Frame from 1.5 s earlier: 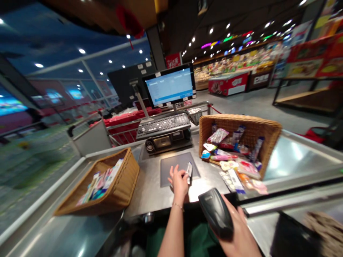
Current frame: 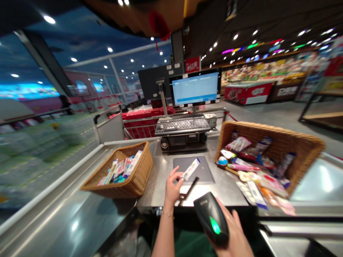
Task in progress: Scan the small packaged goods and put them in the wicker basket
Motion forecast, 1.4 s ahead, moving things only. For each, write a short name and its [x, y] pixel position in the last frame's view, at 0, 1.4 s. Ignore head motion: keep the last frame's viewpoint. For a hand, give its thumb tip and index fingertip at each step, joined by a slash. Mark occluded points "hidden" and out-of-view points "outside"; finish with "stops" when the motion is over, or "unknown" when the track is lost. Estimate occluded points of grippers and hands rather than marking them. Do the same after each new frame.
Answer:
slim white packet with purple end: [190, 169] [163, 156]
left hand: [182, 179]/[184, 181] [160, 168]/[163, 167]

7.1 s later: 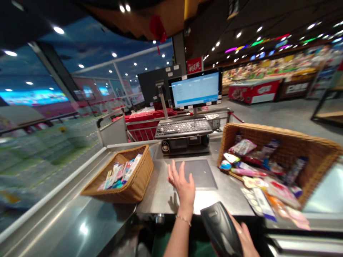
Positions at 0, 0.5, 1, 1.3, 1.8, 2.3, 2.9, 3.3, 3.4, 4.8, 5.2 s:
black handheld barcode scanner: hidden hidden hidden [237, 234] [246, 236] [253, 239] [260, 243] [265, 244] [264, 244] [258, 242] [254, 242]
slim white packet with purple end: [264, 203] [264, 203] [264, 203] [264, 203] [264, 203] [264, 203] [264, 203] [264, 203] [264, 203] hidden [231, 182]
left hand: [186, 175]/[184, 163] [193, 175]/[191, 162] [201, 177]/[200, 163] [206, 178]/[205, 164] [215, 179]/[214, 165] [227, 185]/[226, 168] [248, 197]/[247, 178] [253, 207]/[254, 187] [257, 212]/[259, 193] [238, 196]/[233, 189] [221, 189]/[221, 184]

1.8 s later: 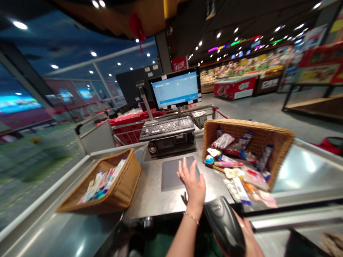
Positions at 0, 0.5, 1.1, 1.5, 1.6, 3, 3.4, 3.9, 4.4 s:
black handheld barcode scanner: [225, 224] [231, 226] [237, 228] [240, 228] [239, 228] [235, 228] [232, 228] [224, 227] [218, 227]
slim white packet with purple end: [241, 191] [241, 191] [241, 191] [241, 191] [241, 191] hidden [214, 176] [200, 174] [193, 174]
left hand: [197, 175]/[196, 162] [209, 179]/[207, 163] [227, 188]/[226, 170] [233, 195]/[234, 177] [237, 200]/[238, 182] [221, 187]/[216, 181] [205, 183]/[205, 179] [194, 181]/[194, 177] [186, 181]/[188, 176]
right hand: [222, 232]/[221, 211] [226, 231]/[225, 211] [232, 234]/[231, 212] [233, 231]/[234, 211] unknown

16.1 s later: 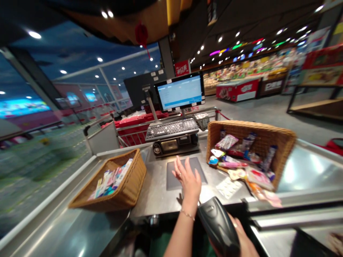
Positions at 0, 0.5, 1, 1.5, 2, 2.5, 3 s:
black handheld barcode scanner: [219, 226] [226, 227] [233, 229] [238, 233] [239, 233] [237, 231] [240, 229]
pink-backed blister pack of white candy tablets: [228, 187] [228, 187] [228, 187] [228, 187] [222, 185] [215, 184] [212, 189]
left hand: [193, 171]/[188, 158] [203, 175]/[200, 160] [214, 178]/[210, 163] [229, 193]/[224, 177] unknown
right hand: [215, 235]/[212, 212] [222, 234]/[219, 212] [227, 233]/[226, 213] [232, 235]/[233, 217] [235, 235]/[231, 215] [229, 233]/[229, 215] [234, 230]/[231, 209]

